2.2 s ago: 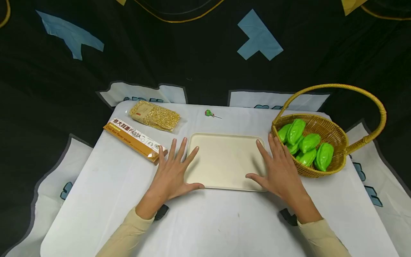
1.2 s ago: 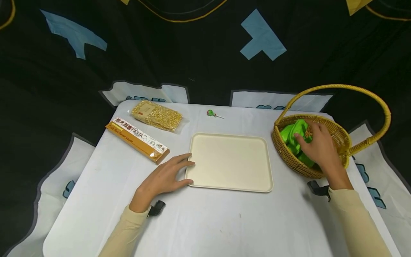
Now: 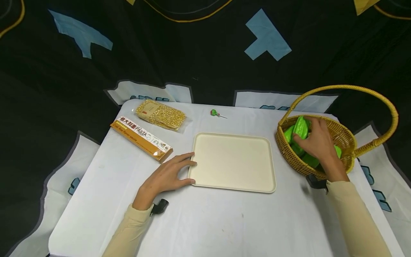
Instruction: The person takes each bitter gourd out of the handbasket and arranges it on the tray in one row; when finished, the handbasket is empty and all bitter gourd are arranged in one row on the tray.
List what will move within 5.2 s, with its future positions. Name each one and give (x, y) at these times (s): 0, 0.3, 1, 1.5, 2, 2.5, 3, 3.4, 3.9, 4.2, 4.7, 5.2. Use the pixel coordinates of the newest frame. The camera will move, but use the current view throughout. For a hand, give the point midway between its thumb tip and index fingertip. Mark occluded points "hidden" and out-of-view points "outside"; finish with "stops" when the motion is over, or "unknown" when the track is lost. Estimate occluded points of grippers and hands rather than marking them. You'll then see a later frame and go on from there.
green bitter gourd: (300, 130) (303, 129) (295, 131) (272, 135) (252, 141) (230, 149) (215, 150) (207, 148) (201, 145) stops
right hand: (293, 125) (297, 124) (289, 128) (267, 132) (244, 138) (222, 145) (207, 146) (199, 143) (193, 140) (192, 140) (196, 138) (217, 134)

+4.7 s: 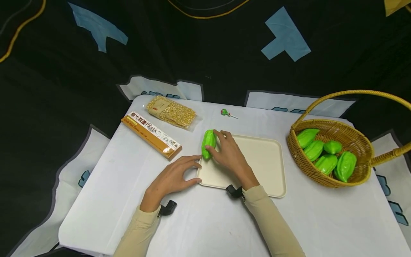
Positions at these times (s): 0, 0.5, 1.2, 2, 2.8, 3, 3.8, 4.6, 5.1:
right hand: (206, 138) (228, 135) (260, 137) (305, 141) (333, 136) (334, 135) (325, 137) (329, 142) (330, 141)

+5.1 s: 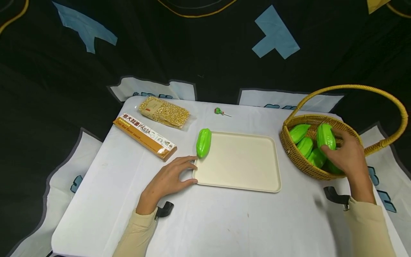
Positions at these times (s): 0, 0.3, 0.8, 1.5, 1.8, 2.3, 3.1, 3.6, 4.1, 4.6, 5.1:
green bitter gourd: (326, 138) (325, 136) (313, 136) (283, 140) (268, 143) (246, 146) (226, 146) (221, 147) stops
right hand: (321, 136) (319, 133) (310, 134) (280, 140) (264, 144) (242, 145) (221, 145) (216, 145) (211, 145) (216, 142) (235, 131)

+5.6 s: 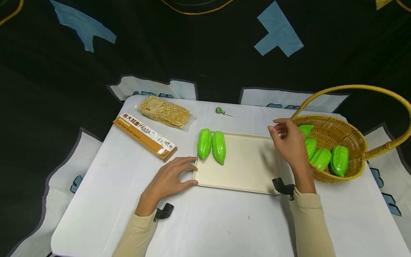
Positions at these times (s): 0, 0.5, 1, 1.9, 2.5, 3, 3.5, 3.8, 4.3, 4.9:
green bitter gourd: (304, 131) (304, 131) (303, 133) (301, 131) (301, 131) (303, 131) (307, 130) (310, 130) (311, 133) (291, 135)
right hand: (266, 124) (288, 122) (298, 125) (295, 126) (293, 127) (295, 126) (300, 125) (303, 124) (303, 128) (282, 132)

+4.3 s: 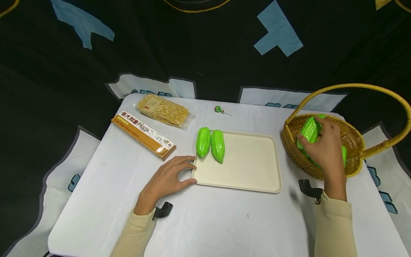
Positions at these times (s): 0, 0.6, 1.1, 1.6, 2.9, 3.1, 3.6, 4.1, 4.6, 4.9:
green bitter gourd: (310, 131) (290, 134) (264, 140) (252, 145) (230, 145) stops
right hand: (302, 126) (281, 131) (256, 138) (242, 142) (222, 144) (222, 144) (232, 141) (252, 138) (274, 135) (285, 136)

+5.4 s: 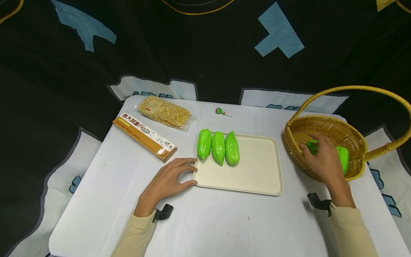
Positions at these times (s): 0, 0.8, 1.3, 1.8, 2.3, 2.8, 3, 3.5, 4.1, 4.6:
green bitter gourd: (311, 147) (309, 142) (306, 140) (310, 136) (305, 138) (285, 144) (275, 147) (255, 152) (246, 150) (245, 150)
right hand: (299, 139) (302, 139) (300, 138) (304, 134) (299, 136) (279, 143) (270, 145) (250, 149) (240, 147) (240, 146)

